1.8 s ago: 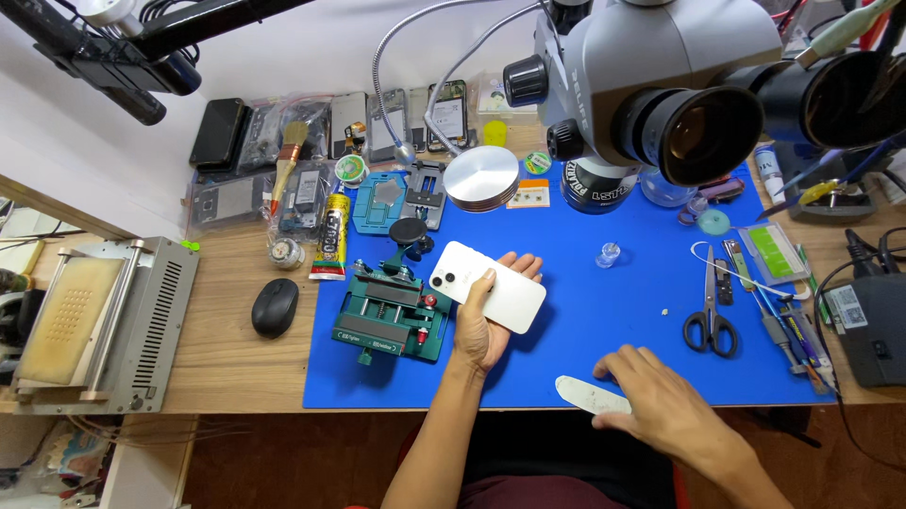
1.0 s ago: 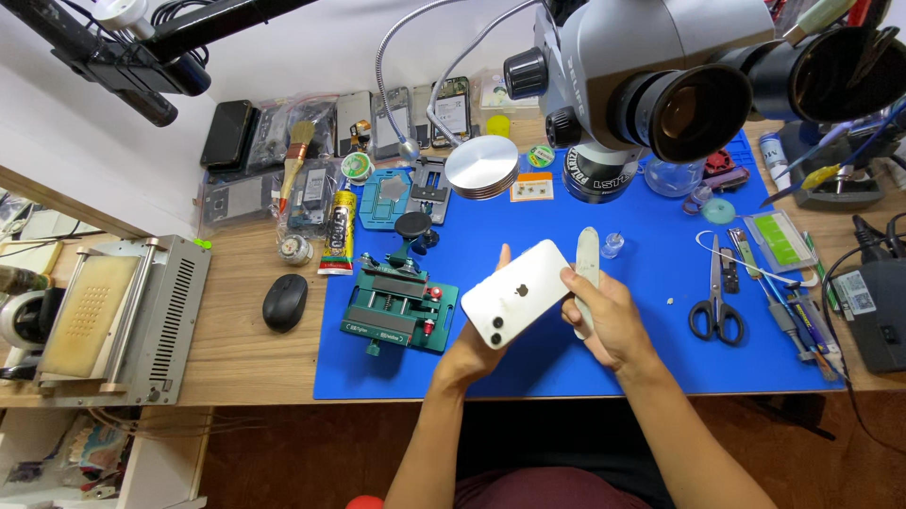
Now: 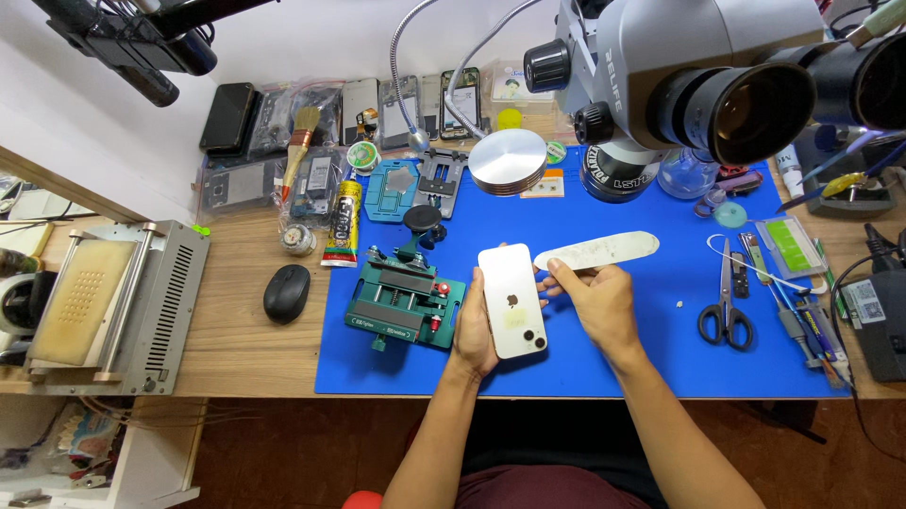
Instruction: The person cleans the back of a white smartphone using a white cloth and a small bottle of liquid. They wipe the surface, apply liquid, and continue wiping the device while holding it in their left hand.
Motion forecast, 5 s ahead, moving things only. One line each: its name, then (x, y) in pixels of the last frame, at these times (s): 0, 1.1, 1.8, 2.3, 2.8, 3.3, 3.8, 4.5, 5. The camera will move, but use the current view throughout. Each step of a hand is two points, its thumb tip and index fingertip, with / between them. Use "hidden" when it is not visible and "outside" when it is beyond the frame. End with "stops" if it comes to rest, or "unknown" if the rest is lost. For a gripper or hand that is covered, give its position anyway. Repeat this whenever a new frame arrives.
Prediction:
white smartphone: (512, 301) (507, 295) (504, 295) (508, 300) (503, 297) (504, 299) (507, 290) (512, 283) (517, 280)
flat whitish pry tool with rounded ends: (597, 252) (583, 249) (576, 248) (586, 236) (573, 286) (553, 304) (552, 280) (555, 268) (560, 266)
left hand: (478, 265)/(519, 251) (471, 269)/(495, 239) (475, 272)/(498, 240) (470, 265)/(516, 251) (465, 265)/(508, 249) (465, 265)/(508, 246) (472, 259)/(506, 234) (481, 258)/(505, 226) (494, 260)/(512, 223)
right hand: (547, 260)/(552, 268) (523, 256)/(533, 280) (518, 263)/(531, 285) (526, 251)/(528, 268) (559, 262)/(551, 235) (576, 272)/(552, 246) (542, 268)/(539, 251) (535, 262)/(540, 267) (538, 256)/(544, 265)

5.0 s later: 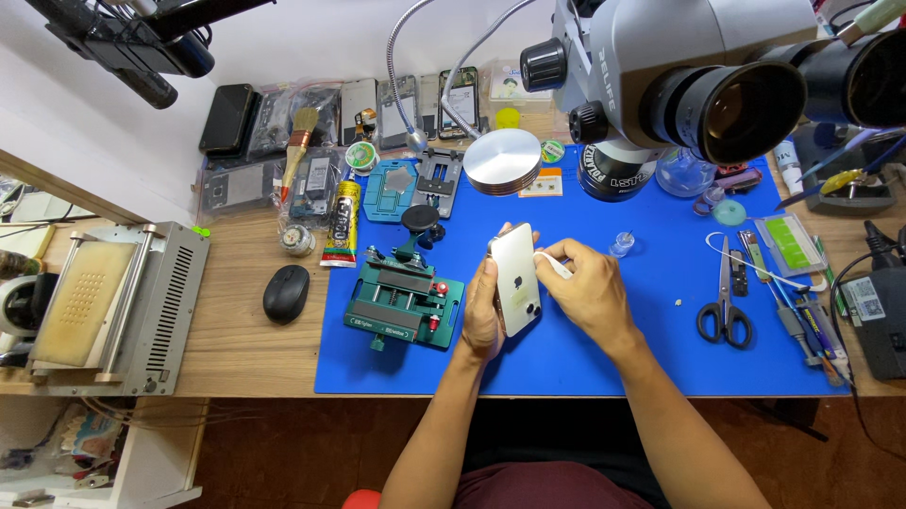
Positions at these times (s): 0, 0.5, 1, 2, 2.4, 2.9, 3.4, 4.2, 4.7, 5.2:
flat whitish pry tool with rounded ends: (558, 266) (558, 263) (558, 264) (563, 265) (570, 277) (560, 265) (556, 266) (554, 267) (553, 272) (596, 255)
left hand: (492, 260)/(510, 223) (493, 259)/(510, 220) (495, 260)/(512, 222) (488, 256)/(519, 232) (488, 253)/(524, 233) (481, 252)/(510, 223) (476, 254)/(506, 223) (488, 257)/(515, 227) (478, 253)/(512, 226) (472, 248)/(510, 225)
right hand: (536, 256)/(542, 264) (536, 256)/(539, 260) (536, 256)/(540, 260) (548, 245)/(542, 247) (549, 248)/(543, 250) (536, 261)/(543, 266) (533, 261)/(538, 265) (535, 264)/(538, 267) (542, 253)/(531, 251) (559, 265)/(563, 250)

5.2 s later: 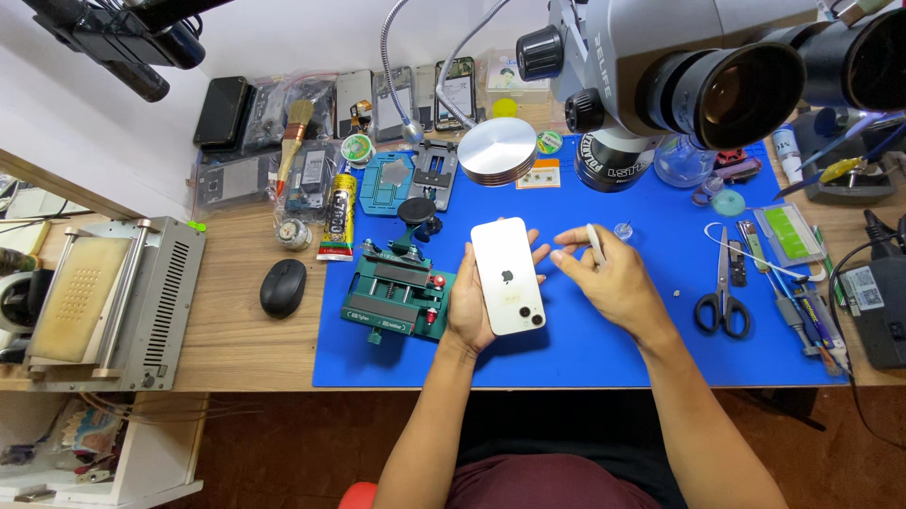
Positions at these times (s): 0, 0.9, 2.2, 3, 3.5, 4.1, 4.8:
flat whitish pry tool with rounded ends: (595, 246) (563, 262) (561, 265) (554, 265) (555, 263) (559, 260) (564, 249)
left hand: (469, 240)/(507, 217) (460, 240)/(497, 213) (460, 242)/(489, 212) (473, 246)/(496, 212) (475, 245)/(504, 214) (475, 245)/(505, 216) (485, 243)/(524, 226)
right hand: (557, 256)/(561, 241) (541, 263)/(534, 253) (538, 263)/(535, 263) (527, 264)/(534, 267) (532, 264)/(535, 263) (535, 258)/(536, 261) (535, 250)/(533, 250)

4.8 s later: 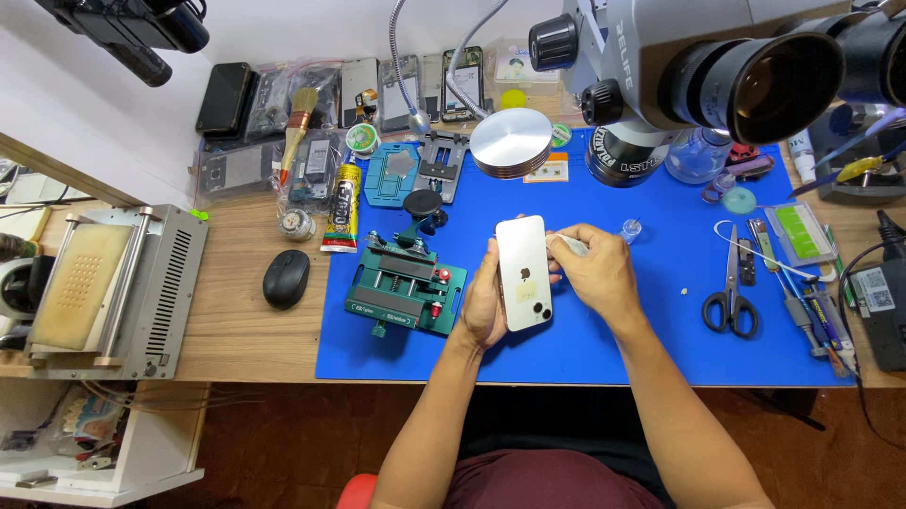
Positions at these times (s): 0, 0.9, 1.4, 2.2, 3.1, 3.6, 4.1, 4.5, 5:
white smartphone: (524, 273) (511, 270) (514, 273) (516, 275) (517, 275) (521, 281) (531, 288) stops
flat whitish pry tool with rounded ends: (572, 245) (587, 237) (585, 244) (564, 247) (588, 247) (600, 259) (585, 263) (581, 260) (582, 251)
small clear dropper bottle: (630, 230) (630, 230) (635, 235) (569, 236) (644, 215) (639, 221) stops
left hand: (492, 238)/(532, 221) (474, 233)/(516, 222) (480, 234)/(522, 226) (484, 236)/(526, 230) (483, 236)/(526, 228) (491, 240)/(534, 233) (505, 244)/(541, 232) stops
right hand: (543, 245)/(541, 246) (630, 255)/(636, 214) (618, 242)/(644, 212) (566, 243)/(564, 222) (631, 224)/(650, 204) (650, 226)/(648, 231) (568, 259)/(569, 254) (562, 257)/(560, 259) (562, 249)/(560, 251)

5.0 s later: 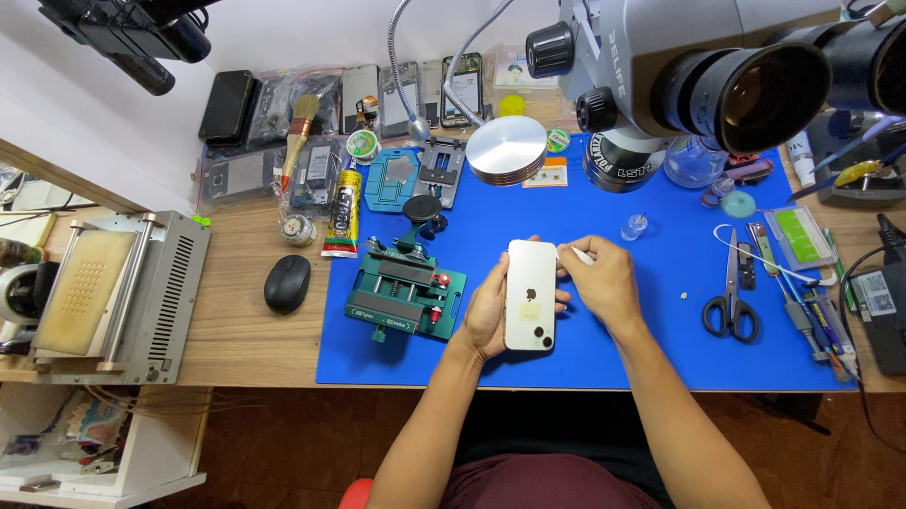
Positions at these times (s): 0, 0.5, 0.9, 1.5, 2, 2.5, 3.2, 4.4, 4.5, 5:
white smartphone: (531, 296) (531, 300) (533, 306) (535, 310) (528, 300) (527, 297) (528, 297) (536, 311) (538, 314) (538, 318)
flat whitish pry tool with rounded ends: (580, 256) (583, 252) (589, 254) (580, 251) (575, 221) (571, 215) (574, 214) (613, 230) (620, 238) (625, 246)
small clear dropper bottle: (634, 226) (634, 226) (634, 226) (634, 226) (634, 226) (595, 239) (572, 242) (648, 234) stops
left hand: (507, 251)/(541, 236) (509, 254)/(545, 241) (518, 260)/(557, 251) (524, 262)/(568, 280) (510, 257)/(550, 260) (507, 255)/(544, 252) (507, 256)/(542, 250) (521, 262)/(567, 271) (523, 266)/(569, 277) (527, 267)/(573, 285)
right hand: (560, 254)/(559, 256) (560, 251)/(560, 257) (566, 256)/(569, 258) (560, 257)/(562, 259) (654, 249)/(679, 210) (588, 250)/(592, 221) (572, 247)/(568, 231) (597, 262)/(597, 252) (588, 254)/(592, 261) (553, 254)/(573, 260)

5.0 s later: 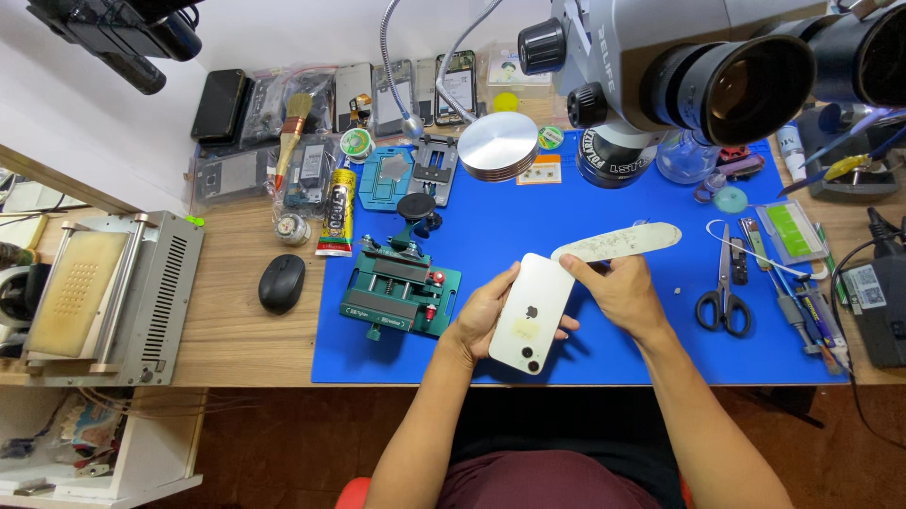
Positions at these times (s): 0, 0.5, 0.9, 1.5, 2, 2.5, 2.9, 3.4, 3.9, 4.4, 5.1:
flat whitish pry tool with rounded ends: (617, 242) (607, 242) (599, 242) (585, 226) (559, 214) (558, 212) (556, 212) (554, 211) (553, 208) (578, 224) (594, 226)
small clear dropper bottle: (640, 223) (640, 223) (640, 223) (640, 223) (643, 233) (557, 245) (553, 245) (579, 237) (635, 242) stops
left hand: (521, 263)/(567, 281) (524, 265)/(566, 286) (526, 266)/(566, 288) (520, 259)/(563, 271) (508, 257)/(546, 248) (509, 258)/(548, 259) (509, 255)/(552, 264) (508, 260)/(544, 253) (502, 256)/(540, 245) (515, 263)/(559, 271) (511, 261)/(554, 273)
right hand: (546, 250)/(566, 256) (543, 247)/(561, 269) (541, 251)/(559, 274) (552, 262)/(560, 245) (625, 240)/(648, 227) (560, 252)/(558, 232) (561, 250)/(554, 232) (573, 247)/(579, 224) (632, 256)/(649, 235) (527, 241)/(539, 259) (539, 238)/(560, 264)

